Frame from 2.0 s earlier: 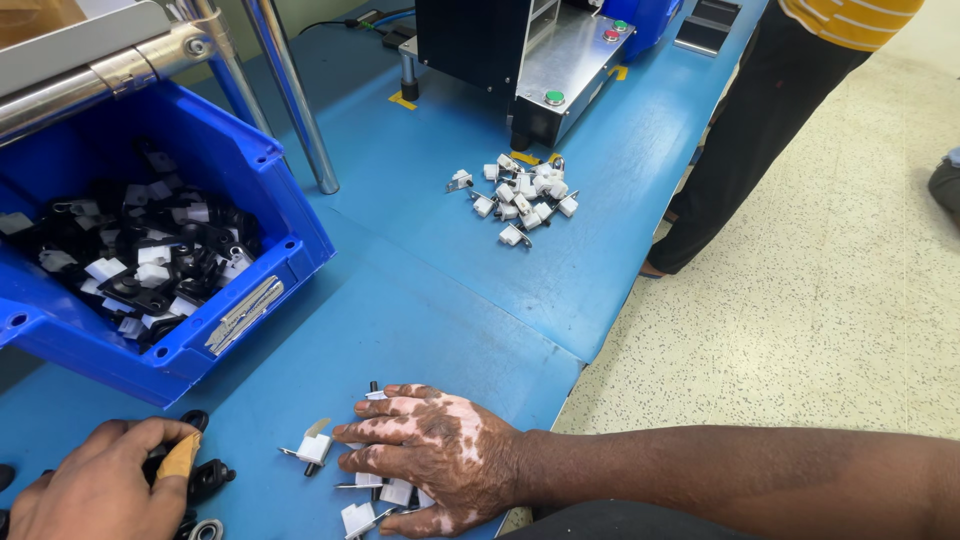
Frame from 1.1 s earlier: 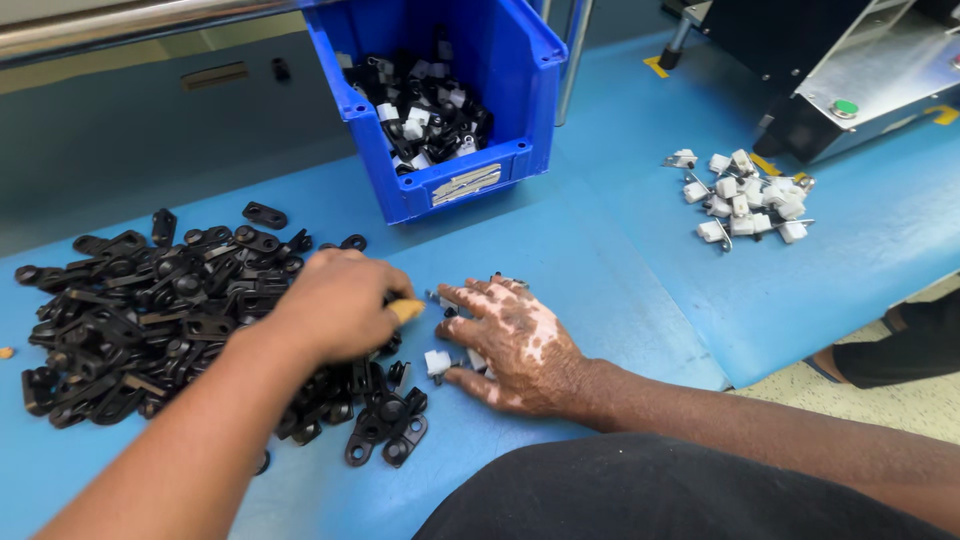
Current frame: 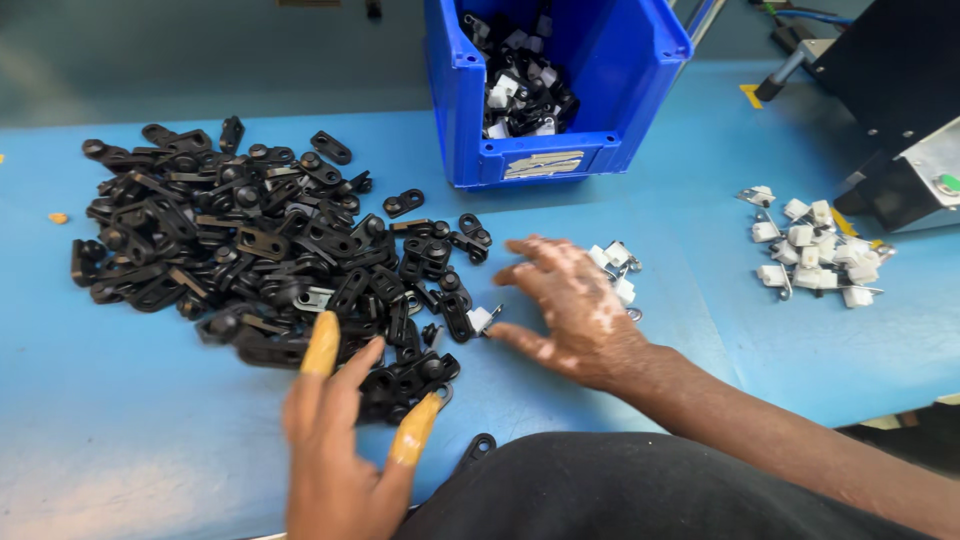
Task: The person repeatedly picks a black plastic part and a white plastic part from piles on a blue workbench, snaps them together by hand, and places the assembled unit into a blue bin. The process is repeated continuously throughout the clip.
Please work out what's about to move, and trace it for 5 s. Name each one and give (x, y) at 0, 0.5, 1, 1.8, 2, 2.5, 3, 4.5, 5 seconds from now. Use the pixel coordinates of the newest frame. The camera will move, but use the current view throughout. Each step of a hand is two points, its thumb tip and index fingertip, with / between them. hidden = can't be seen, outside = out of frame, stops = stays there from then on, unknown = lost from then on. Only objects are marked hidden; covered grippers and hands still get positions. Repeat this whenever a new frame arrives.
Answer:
bunch of black plastic parts: (382, 353) (389, 320) (414, 280) (445, 292) (465, 342) (463, 350) (456, 334) (476, 304) (463, 278)
bunch of white plastic parts: (612, 270) (558, 281) (605, 283) (622, 280) (620, 280) (617, 281) (661, 314) stops
left hand: (428, 421)/(371, 342) (486, 400)/(475, 334) (528, 355)/(495, 296) (499, 243)/(486, 218) (518, 309)/(517, 285) (322, 357)/(249, 306) (487, 423)/(429, 319) (521, 368)/(514, 315) (485, 290)/(480, 259)
right hand: (498, 337)/(505, 285) (548, 300)/(562, 269) (587, 288)/(601, 261) (603, 289)/(607, 261) (603, 289)/(605, 263) (598, 291)/(603, 266) (587, 380)/(583, 289) (585, 344)/(584, 274) (635, 294)/(651, 245)

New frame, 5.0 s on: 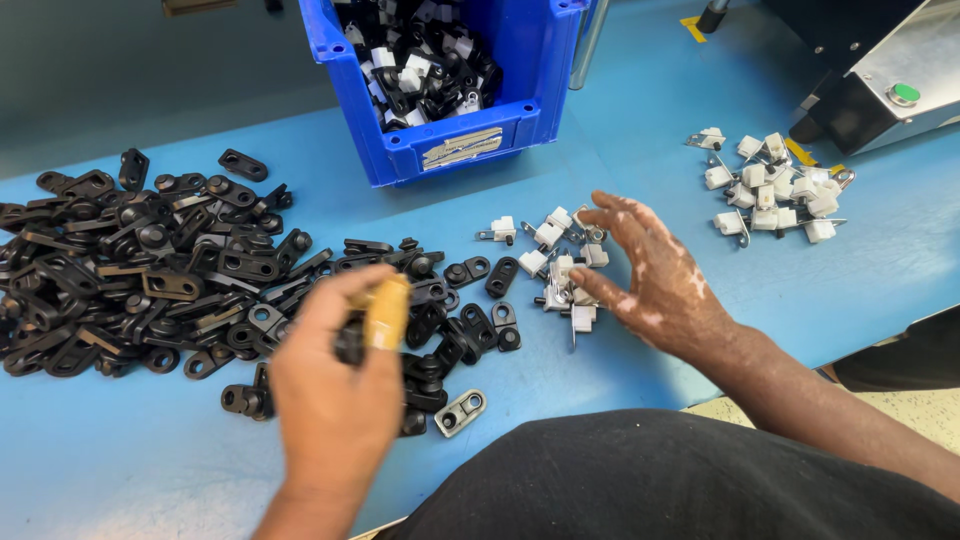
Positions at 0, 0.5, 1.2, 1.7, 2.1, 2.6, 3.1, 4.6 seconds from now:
white plastic part with metal tab: (564, 272) (568, 290) (571, 250) (562, 258) (605, 265) (597, 215) (619, 208) (628, 221)
black oblong plastic part: (351, 339) (459, 465) (435, 360) (474, 312) (539, 282) (600, 278) (597, 265) (587, 261)
left hand: (390, 312)/(380, 280) (502, 482)/(530, 476) (434, 325)/(463, 303) (441, 290)/(474, 281) (506, 277)/(544, 293) (572, 240)/(560, 226) (553, 254)/(537, 203) (523, 253)/(505, 206)
right hand: (575, 281)/(588, 225) (566, 314)/(574, 275) (600, 269)/(576, 233) (562, 290)/(564, 255) (618, 301)/(613, 254) (606, 256)/(584, 212) (618, 268)/(646, 186) (591, 305)/(610, 233)

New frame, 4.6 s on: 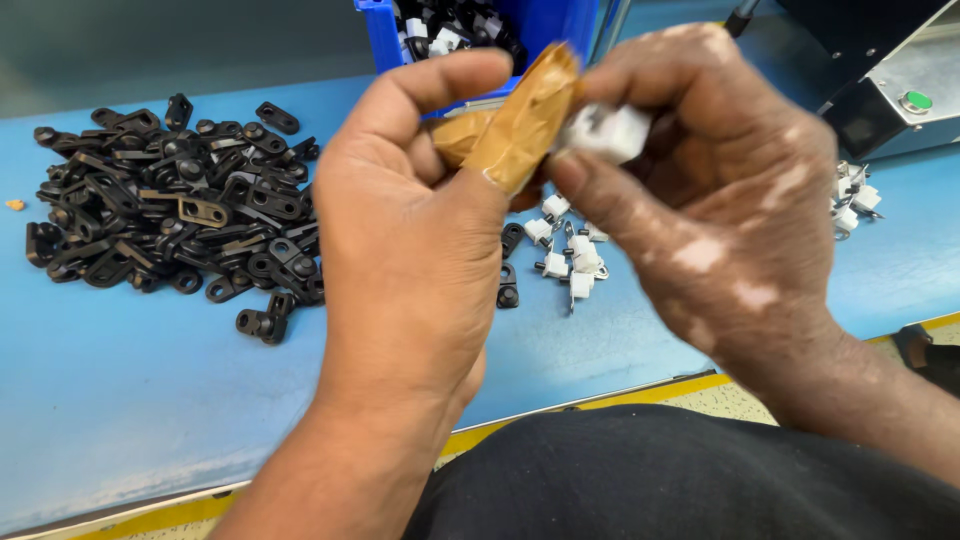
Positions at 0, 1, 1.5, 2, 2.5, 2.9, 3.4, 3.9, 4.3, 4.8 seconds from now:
white plastic part with metal tab: (607, 132) (576, 211) (589, 352) (517, 1) hidden hidden hidden hidden hidden hidden
black oblong plastic part: (561, 138) (595, 156) (568, 344) hidden hidden hidden hidden hidden hidden hidden
white plastic part with metal tab: (513, 194) (513, 194) (513, 194) (514, 193) (547, 155) (599, 140) (600, 144) (669, 8) (633, 38) outside
black oblong plastic part: hidden hidden hidden (522, 227) (526, 221) (548, 193) (552, 145) (642, 67) (590, 101) (572, 54)
left hand: (508, 129)/(500, 101) (561, 125)/(555, 106) (526, 280)/(534, 252) (518, 233)/(500, 204) (503, 214)/(502, 183) (517, 166)/(545, 173) (525, 151)/(561, 165) (630, 66)/outside outside (548, 15)/(534, 9)
right hand: (557, 160)/(580, 107) (520, 264)/(609, 171) (564, 384)/(551, 324) (502, 203)/(493, 165) (580, 134)/(565, 133) (589, 171)/(589, 122) (619, 162)/(616, 114) (664, 27)/outside (607, 78)/(665, 10) (601, 54)/(646, 8)

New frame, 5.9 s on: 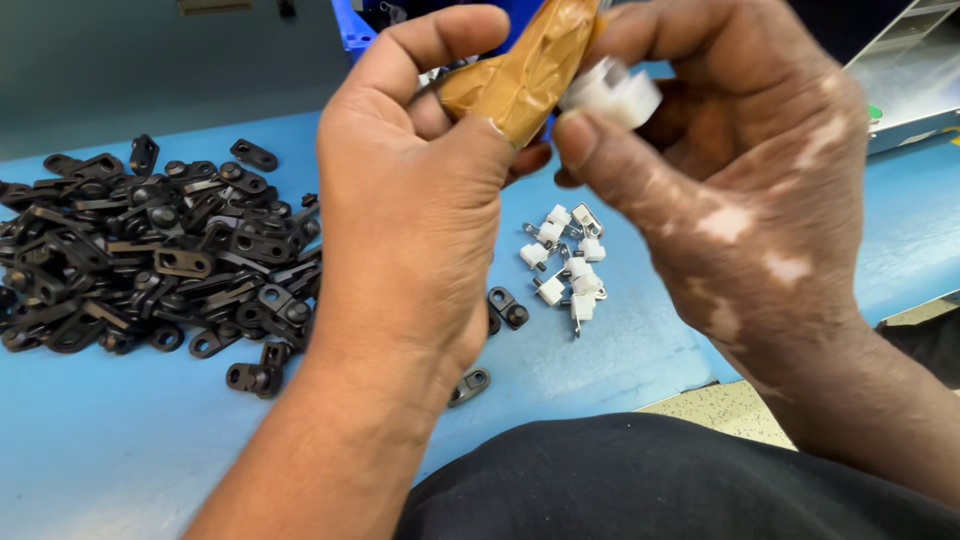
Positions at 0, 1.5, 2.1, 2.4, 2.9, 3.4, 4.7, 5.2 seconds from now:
white plastic part with metal tab: (615, 96) (684, 173) (481, 72) hidden hidden hidden hidden hidden
black oblong plastic part: (567, 102) (662, 136) hidden hidden hidden hidden hidden hidden
white plastic part with metal tab: (534, 255) (534, 255) (534, 255) (543, 255) (565, 196) (576, 169) (623, 82) (657, 113)
black oblong plastic part: hidden hidden hidden (486, 229) (539, 243) (541, 208) (588, 120) (611, 163)
left hand: (516, 89)/(486, 51) (633, 126)/(615, 83) (490, 251)/(473, 235) (456, 256)/(467, 224) (500, 223)/(507, 202) (503, 222)/(532, 194) (551, 159)/(527, 101) (637, 53)/(589, 26)
right hand: (578, 128)/(609, 78) (647, 267)/(733, 139) (552, 136)/(556, 113) (538, 263)/(533, 246) (568, 220)/(552, 180) (586, 189)/(577, 153) (626, 128)/(616, 68) (639, 161)/(691, 79)

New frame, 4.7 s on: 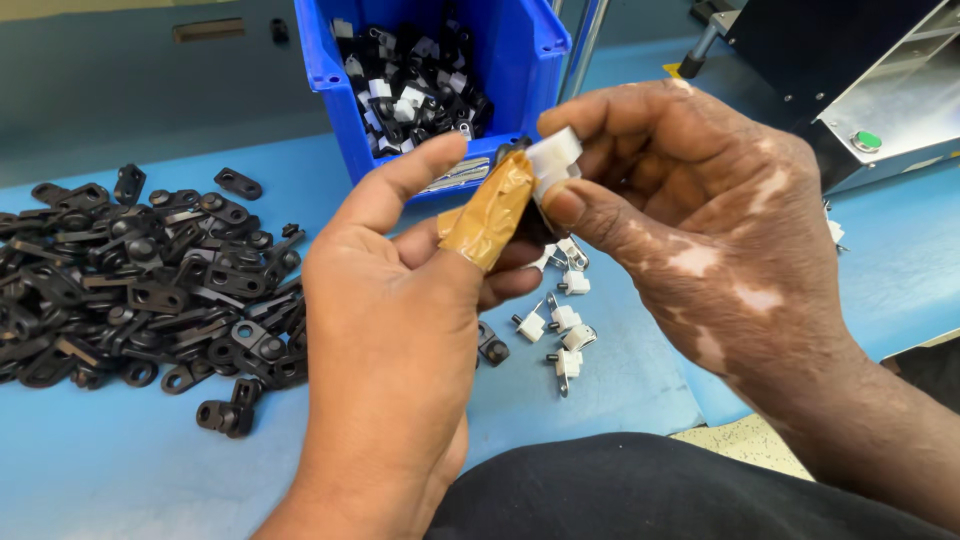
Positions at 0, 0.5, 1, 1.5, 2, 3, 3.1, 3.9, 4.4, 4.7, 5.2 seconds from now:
white plastic part with metal tab: (554, 158) (583, 200) (643, 185) (692, 176) (795, 144) (613, 179) (606, 181) (463, 68) hidden hidden hidden
black oblong plastic part: (528, 187) (536, 248) (567, 203) (598, 182) (594, 177) (587, 168) (571, 190) hidden hidden hidden hidden
white plastic part with metal tab: (531, 327) (531, 327) (531, 327) (531, 327) (531, 327) (531, 327) (531, 327) (531, 327) (545, 235) (556, 212) (641, 205)
black oblong plastic part: hidden hidden hidden hidden hidden hidden hidden hidden (463, 253) (547, 359) (518, 380)
left hand: (492, 225)/(474, 160) (545, 146)/(510, 104) (538, 163)/(552, 88) (531, 201)/(518, 141) (649, 111)/(628, 59) (541, 161)/(539, 106) (532, 168)/(528, 137) (507, 356)/(509, 336) (426, 260)/(452, 226) (493, 235)/(525, 222) (493, 377)/(493, 352)
right hand: (558, 206)/(552, 138) (566, 246)/(621, 160) (575, 234)/(647, 143) (642, 240)/(675, 181) (717, 182)/(726, 150) (569, 251)/(649, 156) (573, 246)/(638, 146) (545, 224)/(546, 188) (552, 249)/(538, 233) (554, 239)/(553, 190) (645, 212)/(646, 190)

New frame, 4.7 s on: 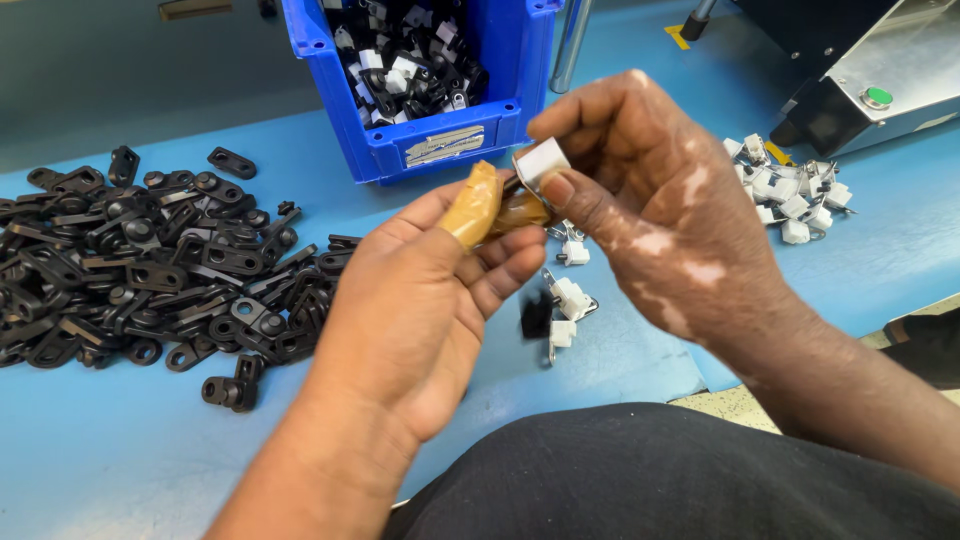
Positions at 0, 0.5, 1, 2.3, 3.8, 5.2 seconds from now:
white plastic part with metal tab: (542, 164) (635, 158) (576, 228) (629, 176) outside outside
black oblong plastic part: (535, 315) (515, 347) (544, 204) (581, 186) outside (788, 250)
left hand: (479, 192)/(513, 180) (490, 345)/(490, 320) (517, 255)/(518, 216) (520, 181)/(569, 178) outside (711, 207)/(680, 195)
right hand: (539, 190)/(538, 141) (637, 165)/(639, 145) (577, 245)/(581, 216) (635, 191)/(634, 142) outside (814, 303)/(899, 212)

